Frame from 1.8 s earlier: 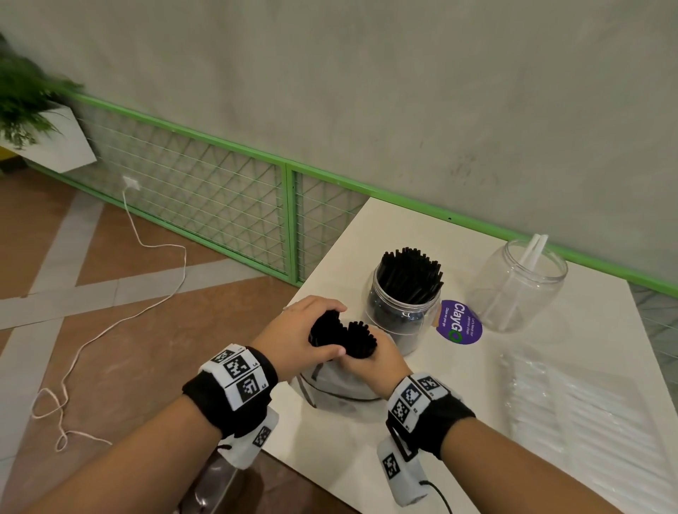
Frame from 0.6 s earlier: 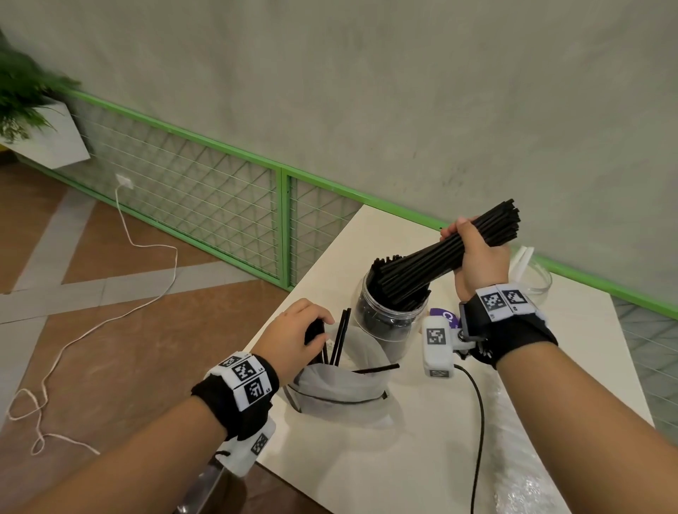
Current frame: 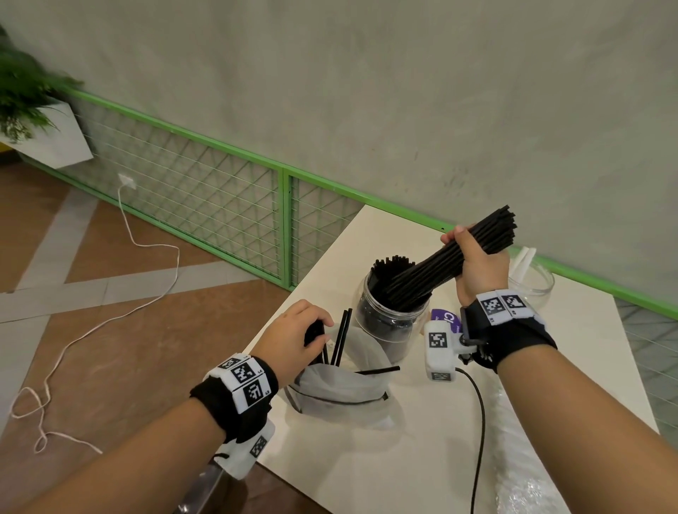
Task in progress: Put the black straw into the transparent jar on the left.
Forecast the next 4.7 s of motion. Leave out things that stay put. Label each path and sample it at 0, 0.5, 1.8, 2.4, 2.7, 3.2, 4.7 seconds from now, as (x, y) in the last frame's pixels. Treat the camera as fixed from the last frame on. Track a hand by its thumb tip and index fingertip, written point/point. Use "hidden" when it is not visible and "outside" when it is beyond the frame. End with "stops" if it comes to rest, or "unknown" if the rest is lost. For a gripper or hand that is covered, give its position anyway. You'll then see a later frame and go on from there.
bundle of black straws: (450, 260) (405, 287) hidden hidden hidden hidden hidden
bundle of black straws: (316, 338) (315, 339) (318, 336) (319, 336) (320, 338) (312, 337) (331, 346)
single black straw: (377, 370) (377, 370) (377, 370) (377, 370) (364, 354) (340, 338) hidden
translucent bag with black rim: (341, 388) (341, 388) (341, 388) (341, 388) (341, 388) (341, 388) (328, 394)
left hand: (326, 334)/(332, 324) (326, 335)/(332, 325) (330, 332)/(337, 322) (329, 334)/(337, 321) (331, 335)/(338, 323) (322, 336)/(329, 316) (310, 370)/(305, 335)
right hand: (455, 229)/(460, 233) (409, 240)/(425, 226) (371, 272)/(378, 263) (380, 322)/(385, 318) (380, 348)/(380, 344) (326, 347)/(340, 301) (316, 363)/(325, 349)

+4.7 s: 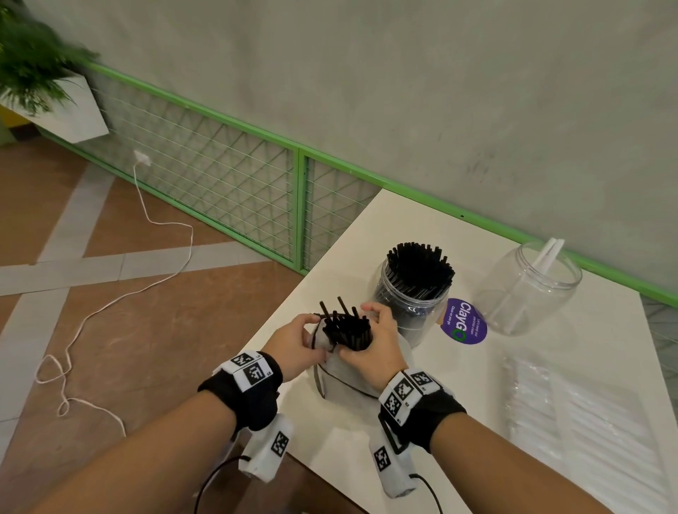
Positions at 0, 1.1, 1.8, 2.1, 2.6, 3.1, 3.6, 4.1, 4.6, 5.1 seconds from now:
bundle of black straws: (347, 332) (355, 324) (360, 329) (383, 344) (377, 338) (482, 291) (514, 280) (495, 271) (487, 274) (486, 277)
translucent bag with black rim: (344, 379) (346, 380) (346, 381) (348, 373) (348, 374) (364, 370) (370, 367) stops
left hand: (325, 354)/(321, 319) (327, 339)/(336, 322) (333, 344)/(343, 328) (320, 348)/(326, 335) (330, 346)/(331, 329) (357, 306)/(342, 270) (443, 294)/(424, 226) (422, 266)/(412, 221) (421, 264)/(409, 225) (419, 262)/(407, 225)
right hand: (332, 348)/(341, 334) (328, 339)/(340, 309) (341, 321)/(348, 307) (367, 327)/(385, 307) (355, 337)/(369, 320) (474, 263)/(486, 255) (514, 246)/(528, 244) (523, 248)/(529, 248) (499, 255)/(507, 258) (514, 254)/(523, 259)

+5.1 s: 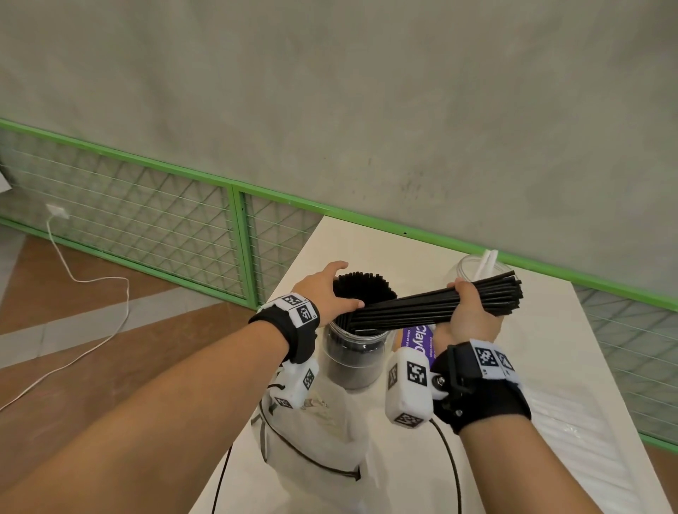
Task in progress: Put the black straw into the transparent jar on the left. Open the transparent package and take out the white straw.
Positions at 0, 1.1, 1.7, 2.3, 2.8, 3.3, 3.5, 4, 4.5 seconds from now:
bundle of black straws: (429, 307) (375, 305) (363, 303) hidden hidden hidden hidden hidden hidden
left hand: (362, 301)/(345, 261) (342, 311)/(343, 282) (362, 341)/(328, 268) (361, 340)/(327, 272) (369, 344)/(337, 280) (364, 352)/(344, 290) (360, 346)/(345, 276) (354, 345)/(341, 278) unknown
right hand: (450, 281)/(461, 284) (382, 257)/(403, 232) (362, 287)/(370, 278) (358, 309)/(349, 282) (362, 319)/(390, 281) (349, 322)/(384, 289) (344, 330)/(374, 284) (396, 303)/(411, 269) unknown

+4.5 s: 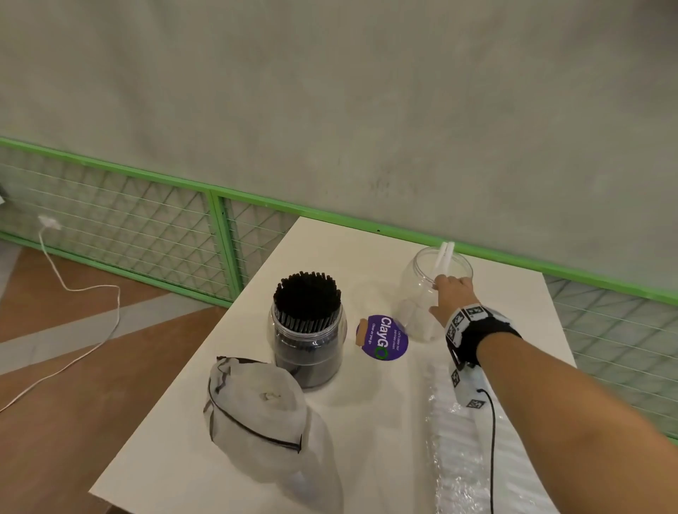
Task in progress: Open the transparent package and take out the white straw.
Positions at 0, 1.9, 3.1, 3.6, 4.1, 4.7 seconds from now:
transparent package of white straws: (493, 435) hidden (572, 458) (549, 509) (517, 510) (498, 441)

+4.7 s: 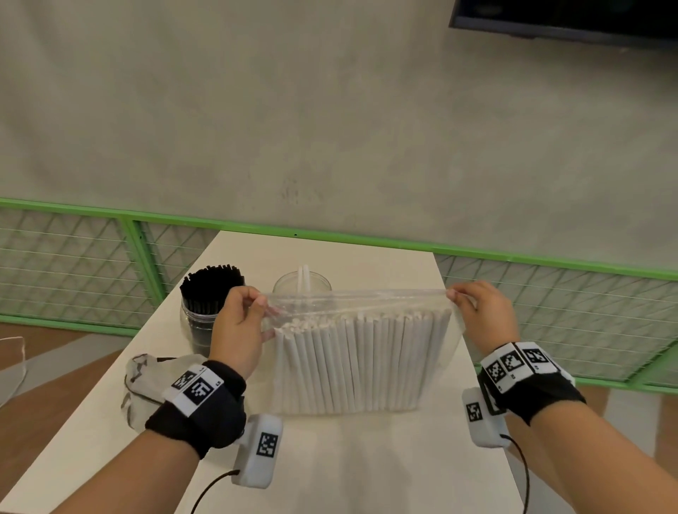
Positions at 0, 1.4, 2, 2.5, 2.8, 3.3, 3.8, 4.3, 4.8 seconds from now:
transparent package of white straws: (358, 355) (352, 339) (354, 340) (356, 341) (358, 340) (343, 343) (344, 332) (343, 349) (340, 349)
left hand: (258, 297)/(263, 299) (305, 335)/(302, 321) (313, 327)/(304, 325) (325, 337)/(306, 340) (326, 343)/(322, 297) (326, 341)/(320, 306) (332, 324)/(318, 298) (317, 314)/(318, 307) (301, 303)/(319, 315)
right hand: (453, 291)/(449, 292) (403, 323)/(399, 314) (398, 358)/(402, 312) (400, 350)/(400, 308) (386, 365)/(396, 300) (330, 356)/(365, 327) (346, 338)/(360, 321) (355, 354)/(366, 328) (345, 382)/(358, 312)

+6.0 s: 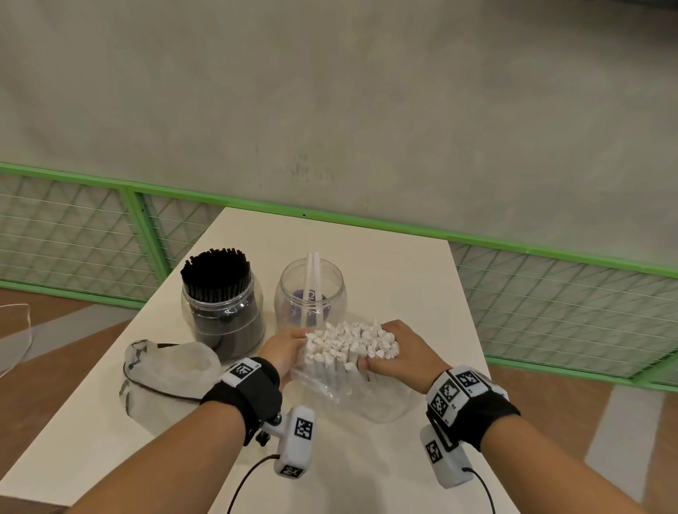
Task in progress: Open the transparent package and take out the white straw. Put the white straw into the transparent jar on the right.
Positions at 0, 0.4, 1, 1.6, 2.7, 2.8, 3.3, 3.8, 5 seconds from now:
transparent package of white straws: (352, 362) (354, 355) (353, 353) (356, 359) (227, 305) (201, 307) (194, 352) (199, 359) (206, 358)
handful of white straws: hidden hidden hidden hidden hidden hidden hidden (242, 325) (322, 283)
left hand: (310, 340)/(322, 335) (351, 383)/(329, 316) (341, 372)/(336, 339) (337, 370)/(333, 347) (195, 302)/(185, 267) (165, 310)/(155, 277) (168, 370)/(156, 343) (210, 347)/(217, 299) (211, 332)/(216, 309)
right hand: (357, 363)/(368, 356) (361, 345)/(370, 331) (362, 399)/(370, 341) (369, 365)/(367, 349) (233, 313)/(240, 279) (202, 320)/(210, 285) (200, 358)/(236, 319) (207, 344)/(229, 319) (309, 248)/(332, 255)

